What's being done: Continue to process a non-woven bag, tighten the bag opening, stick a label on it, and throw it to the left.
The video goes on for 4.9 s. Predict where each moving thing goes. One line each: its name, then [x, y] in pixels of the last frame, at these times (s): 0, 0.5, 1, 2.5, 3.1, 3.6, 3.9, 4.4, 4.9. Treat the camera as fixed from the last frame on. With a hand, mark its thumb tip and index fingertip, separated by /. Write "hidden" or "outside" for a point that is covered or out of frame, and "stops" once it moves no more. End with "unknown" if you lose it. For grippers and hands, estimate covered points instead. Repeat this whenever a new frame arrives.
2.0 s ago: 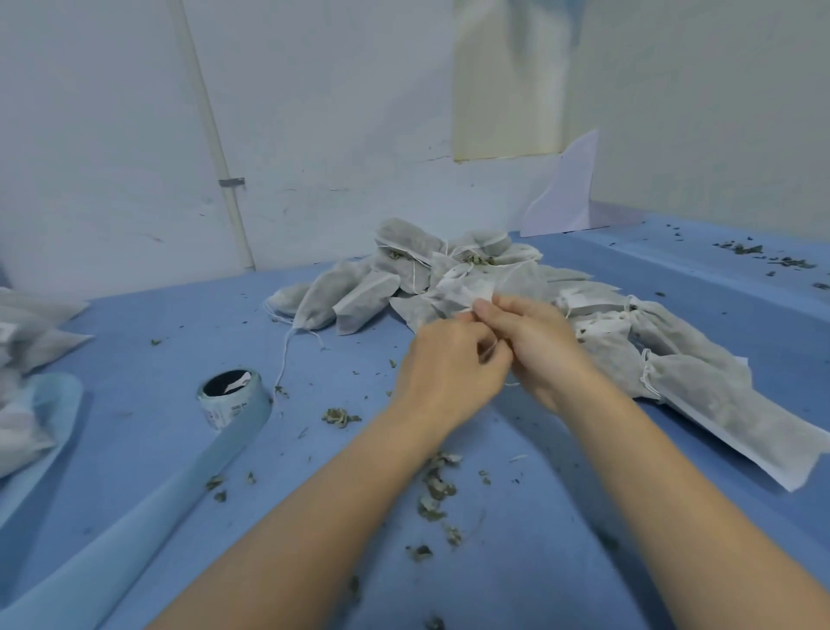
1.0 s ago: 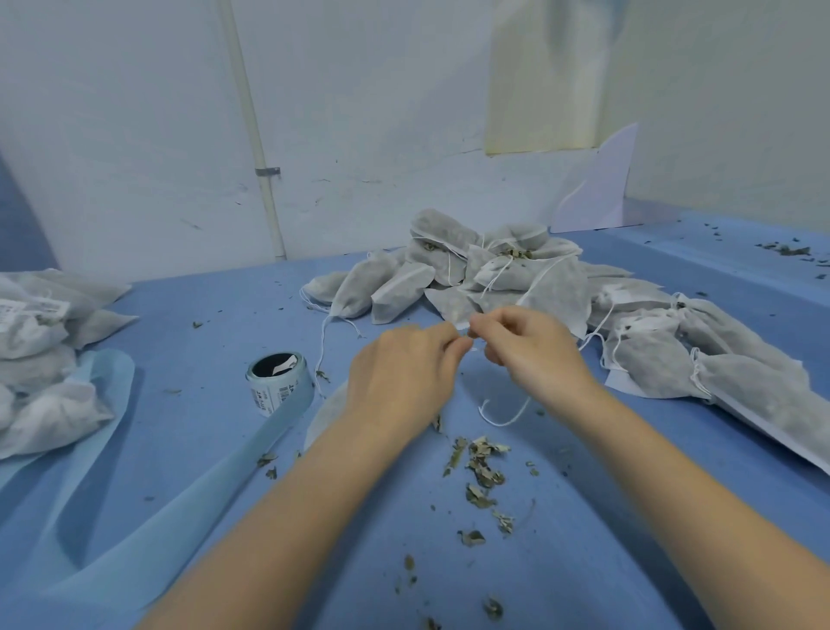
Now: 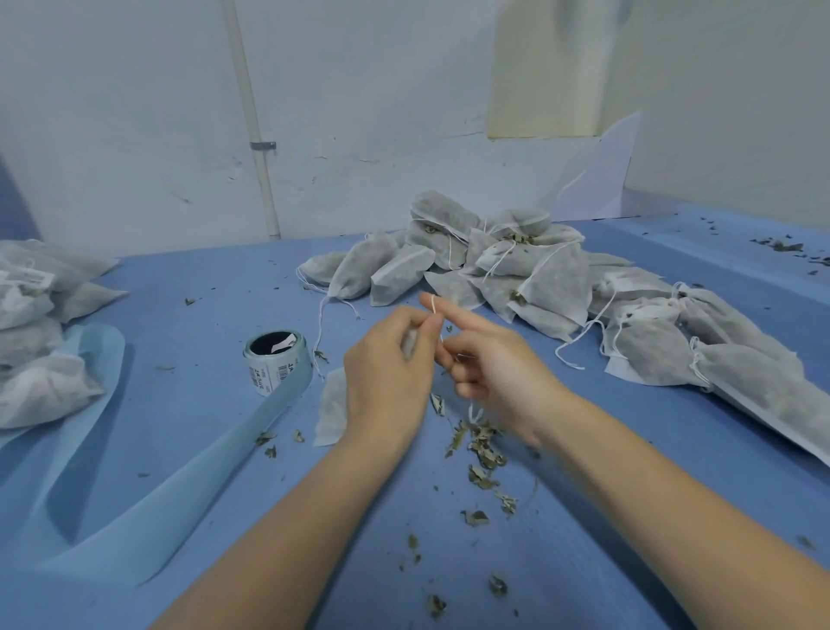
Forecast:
white non-woven herb bag: [337, 403] [333, 405] [335, 400] [329, 407] [440, 400] [459, 419] [476, 362] [457, 353] [431, 331]
left hand: [438, 313]/[445, 329] [416, 314]/[433, 325] [448, 327]/[451, 338] [428, 323]/[423, 332] [444, 299]/[455, 313] [412, 287]/[417, 289] [468, 319]/[464, 340] [426, 309]/[447, 327] [429, 309]/[422, 328]
right hand: [444, 351]/[411, 298] [438, 330]/[454, 329] [447, 330]/[464, 352] [447, 329]/[449, 338] [452, 302]/[449, 316] [451, 302]/[455, 307] [515, 288]/[517, 299] [467, 305]/[473, 308] [456, 300]/[456, 293]

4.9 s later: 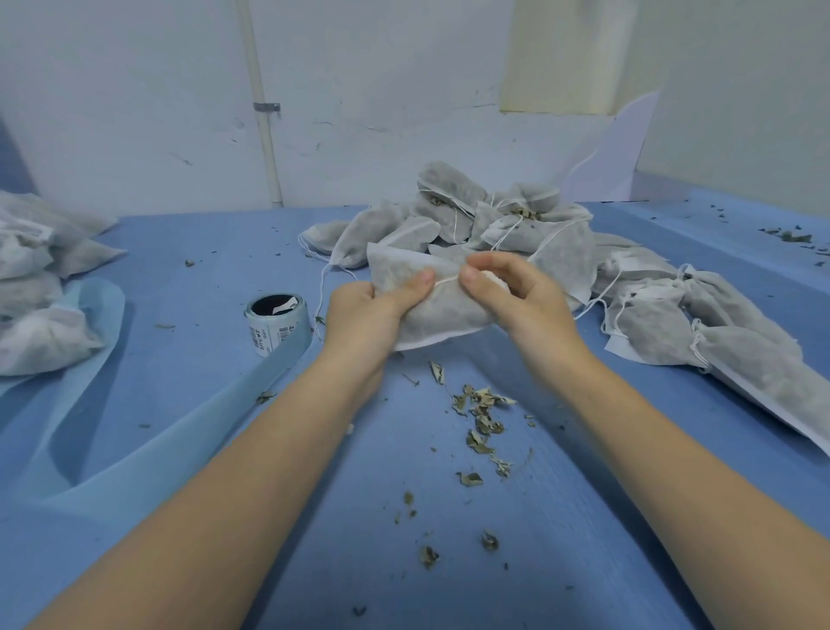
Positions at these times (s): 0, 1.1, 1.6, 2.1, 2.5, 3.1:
white non-woven herb bag: [434, 299] [290, 255] [293, 261] [300, 263] [303, 264] [313, 251]
small white barcode label: hidden hidden [301, 328] [303, 329] [312, 326] [329, 297]
left hand: [433, 276]/[425, 295] [267, 225]/[244, 248] [270, 227]/[247, 248] [275, 231]/[247, 248] [282, 232]/[254, 252] [302, 220]/[292, 245]
right hand: [461, 268]/[461, 261] [238, 339]/[290, 284] [297, 335]/[297, 313] [292, 333]/[308, 310] [303, 332]/[316, 316] [318, 300]/[334, 294]

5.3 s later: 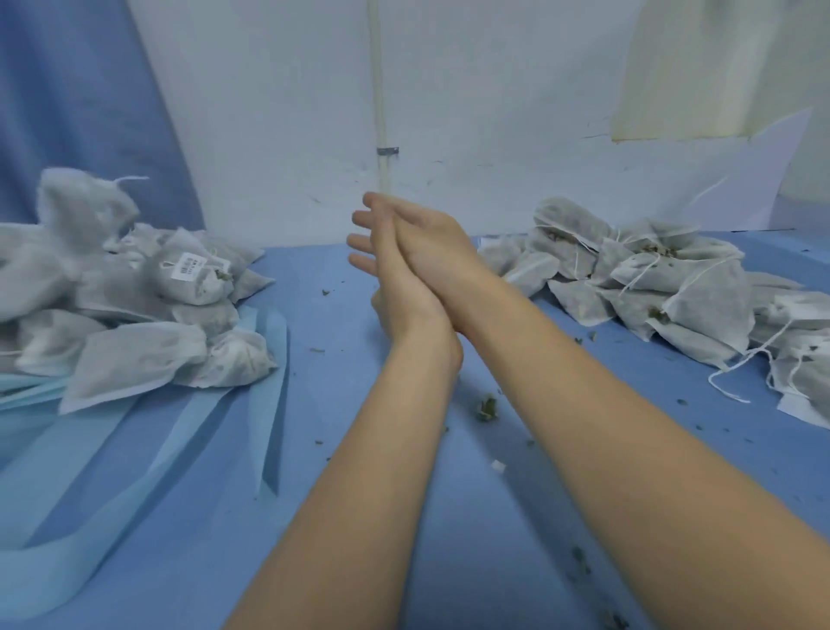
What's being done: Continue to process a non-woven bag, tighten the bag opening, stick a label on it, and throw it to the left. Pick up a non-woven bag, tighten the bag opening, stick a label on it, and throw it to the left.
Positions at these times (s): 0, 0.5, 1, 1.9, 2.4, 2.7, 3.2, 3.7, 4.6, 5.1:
white non-woven herb bag: [711, 301] [711, 301] [711, 301] [605, 336] [590, 363] [522, 375] [508, 380] [502, 385] [494, 389] [492, 386]

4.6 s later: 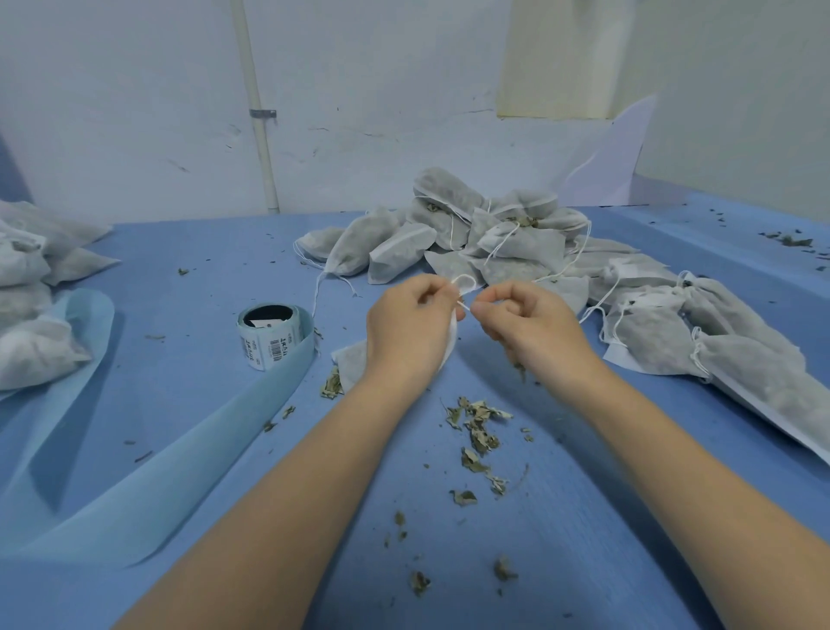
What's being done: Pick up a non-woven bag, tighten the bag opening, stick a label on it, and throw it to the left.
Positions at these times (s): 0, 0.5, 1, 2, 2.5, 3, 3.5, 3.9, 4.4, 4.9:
white non-woven herb bag: [355, 364] [354, 360] [353, 362] [361, 365] [462, 398] [488, 333] [461, 318] [419, 277] [265, 250] [270, 264]
left hand: [451, 282]/[467, 300] [468, 297]/[474, 316] [454, 289]/[464, 305] [467, 276]/[478, 282] [419, 250]/[434, 257] [500, 294]/[495, 308] [448, 256]/[468, 282] [412, 255]/[396, 255] [250, 232]/[232, 242] [249, 242]/[226, 247]
right hand: [474, 305]/[474, 306] [480, 286]/[484, 315] [472, 303]/[468, 305] [477, 280]/[466, 285] [467, 274]/[472, 283] [548, 262]/[540, 272] [480, 284]/[475, 285] [474, 239]/[451, 245] [271, 353]/[285, 288] [233, 354]/[269, 310]

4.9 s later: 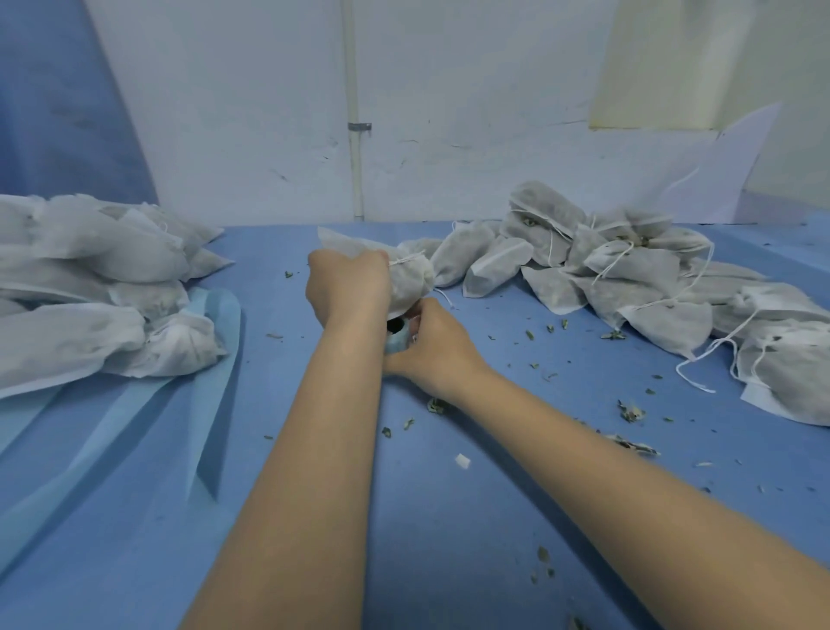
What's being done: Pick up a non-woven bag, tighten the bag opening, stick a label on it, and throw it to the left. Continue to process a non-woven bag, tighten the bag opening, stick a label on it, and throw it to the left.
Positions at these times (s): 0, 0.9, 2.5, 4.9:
white non-woven herb bag: [396, 275] [402, 283] [492, 269] hidden
roll of barcode labels with blue backing strip: [397, 338] [401, 348] [370, 339] [370, 339]
small white barcode label: hidden [407, 345] [511, 261] hidden
left hand: [372, 253]/[346, 256] [374, 261]/[350, 265] [506, 254]/[491, 233] unknown
right hand: [354, 360]/[388, 320] [396, 353]/[405, 329] [494, 251]/[512, 240] [783, 286]/[774, 276]

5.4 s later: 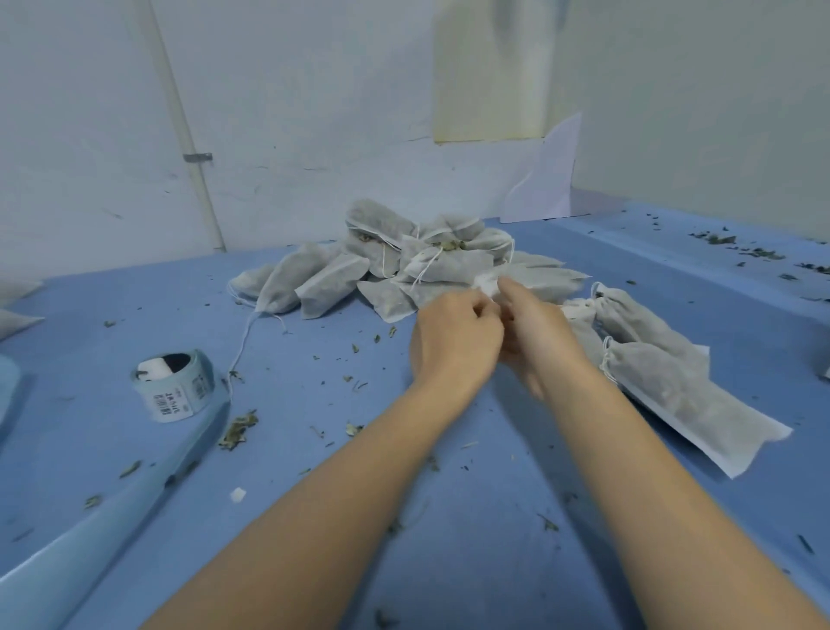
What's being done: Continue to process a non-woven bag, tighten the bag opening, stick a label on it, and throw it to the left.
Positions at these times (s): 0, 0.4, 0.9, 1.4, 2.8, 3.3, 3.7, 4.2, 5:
white non-woven herb bag: [490, 284] [430, 295] [393, 328] [303, 376] [276, 401] [265, 407] [267, 410] [260, 414] [258, 419]
right hand: [494, 284]/[480, 307] [436, 298]/[420, 315] [408, 315]/[415, 350] [391, 329]/[396, 349] [397, 348]/[362, 311] [378, 341]/[387, 349] [381, 343]/[401, 353] [377, 341]/[367, 342] [376, 338]/[372, 346]

